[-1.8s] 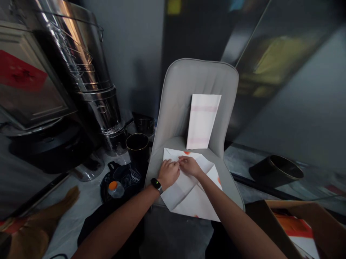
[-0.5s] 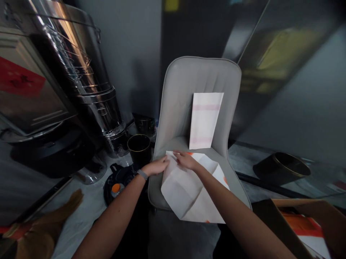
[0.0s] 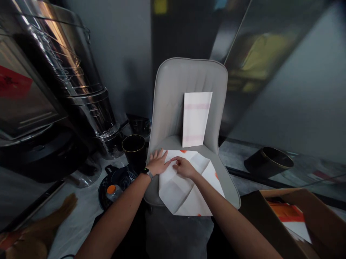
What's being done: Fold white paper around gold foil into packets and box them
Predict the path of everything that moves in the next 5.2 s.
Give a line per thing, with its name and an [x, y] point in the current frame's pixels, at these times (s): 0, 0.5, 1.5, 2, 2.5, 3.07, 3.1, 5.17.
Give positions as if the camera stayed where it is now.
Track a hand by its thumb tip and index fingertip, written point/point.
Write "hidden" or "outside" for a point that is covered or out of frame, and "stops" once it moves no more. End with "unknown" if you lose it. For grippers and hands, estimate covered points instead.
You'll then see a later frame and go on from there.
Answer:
white paper sheet with orange-bordered gold foil: [190, 183] [192, 184] [193, 184] [193, 184] [194, 183] [193, 184] [193, 185] [202, 180]
left hand: [171, 161]/[167, 152] [175, 163]/[171, 153] [175, 163]/[170, 152] [173, 162]/[167, 151] [168, 175]/[169, 163] [169, 195]/[168, 182] [168, 187]/[168, 179] unknown
right hand: [175, 166]/[171, 161] [179, 170]/[176, 165] [180, 179]/[176, 169] [179, 178]/[177, 169] [182, 178]/[177, 170] [182, 176]/[177, 167] [184, 175]/[179, 166] [247, 193]/[246, 195]

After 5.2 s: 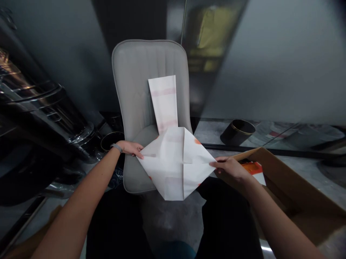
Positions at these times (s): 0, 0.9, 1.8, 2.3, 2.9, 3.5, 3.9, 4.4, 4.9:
white paper sheet with orange-bordered gold foil: [175, 163] [172, 141] [171, 149] [174, 152] [176, 153] [175, 155] [173, 156] [171, 160] [171, 160]
right hand: [209, 164]/[210, 166] [208, 140]/[209, 140] [204, 162]/[198, 159] [200, 163]/[192, 154] [195, 151]/[197, 147] [198, 156]/[196, 149] [194, 158]/[194, 152] [194, 164]/[193, 155] [194, 166]/[190, 155]

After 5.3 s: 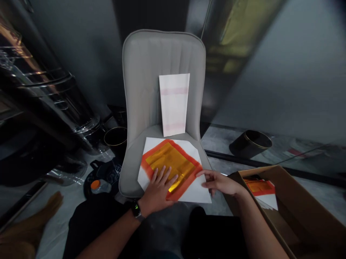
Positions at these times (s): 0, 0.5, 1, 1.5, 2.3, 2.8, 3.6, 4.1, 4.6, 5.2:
white paper sheet with orange-bordered gold foil: [170, 168] [169, 166] [171, 166] [171, 166] [171, 166] [170, 168] [165, 166] [175, 167] [158, 165] [156, 170]
left hand: [180, 204]/[178, 176] [142, 146]/[140, 142] [139, 156]/[137, 154] [134, 157]/[134, 152] [137, 156]/[133, 155] [136, 157]/[134, 159] [153, 160]/[149, 147] [164, 173]/[159, 157] [129, 165]/[131, 166] [137, 163]/[135, 166]
right hand: [202, 185]/[196, 176] [203, 170]/[205, 165] [204, 165]/[206, 164] [204, 166]/[206, 165] [204, 166]/[206, 165] [205, 168]/[207, 168] [200, 165]/[204, 166] [209, 149]/[210, 146] [131, 166]/[129, 162] [166, 158]/[169, 153]

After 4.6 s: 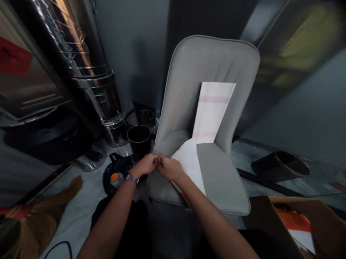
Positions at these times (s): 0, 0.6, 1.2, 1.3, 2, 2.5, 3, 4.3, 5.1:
white paper sheet with orange-bordered gold foil: [188, 169] [186, 174] [189, 182] [188, 180] [189, 181] [188, 182] [188, 182] [189, 179] [192, 178]
left hand: [157, 163]/[159, 164] [168, 163]/[164, 166] [170, 166]/[165, 166] [172, 158]/[168, 158] [167, 160]/[168, 157] [164, 161]/[165, 160] [162, 162]/[166, 160] [184, 174]/[184, 162] [186, 175]/[186, 163]
right hand: [162, 165]/[159, 161] [200, 163]/[199, 158] [207, 188]/[209, 179] [215, 187]/[216, 179] [184, 179]/[183, 166] [179, 180]/[179, 165] [180, 181]/[180, 166] [200, 161]/[199, 154] [201, 196]/[199, 177]

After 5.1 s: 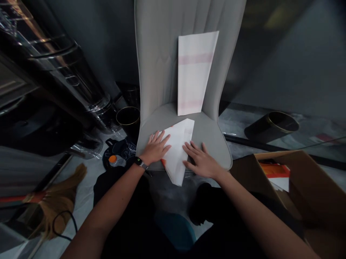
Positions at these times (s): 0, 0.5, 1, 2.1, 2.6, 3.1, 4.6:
white paper sheet with orange-bordered gold foil: [176, 149] [176, 149] [176, 149] [174, 150] [172, 151] [171, 154] [182, 143]
left hand: [170, 147]/[169, 136] [170, 146]/[170, 135] [169, 147]/[170, 136] [167, 146]/[168, 136] [163, 134]/[163, 129] [163, 136]/[163, 132] [181, 121]/[173, 130]
right hand: [184, 162]/[182, 147] [185, 172]/[175, 164] [185, 178]/[174, 173] [189, 140]/[190, 130] [188, 127]/[192, 122] [190, 124]/[195, 119] [198, 111]/[193, 117]

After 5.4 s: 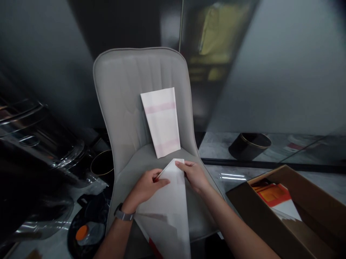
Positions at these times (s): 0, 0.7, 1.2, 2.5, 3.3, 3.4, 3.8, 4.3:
white paper sheet with orange-bordered gold foil: [169, 212] [166, 213] [164, 210] [166, 200] [160, 188] [161, 188] [161, 193] [160, 194]
left hand: [168, 179]/[168, 178] [168, 180]/[166, 184] [163, 172]/[162, 181] [157, 166]/[157, 174] [178, 237]/[180, 212] [175, 242]/[180, 217] [172, 242]/[177, 224] [180, 242]/[179, 235]
right hand: [175, 162]/[173, 166] [172, 164]/[172, 169] [173, 166]/[173, 169] [169, 180]/[172, 181] [170, 185]/[174, 185] [170, 185]/[175, 184] [178, 207]/[182, 202] [180, 213]/[184, 208]

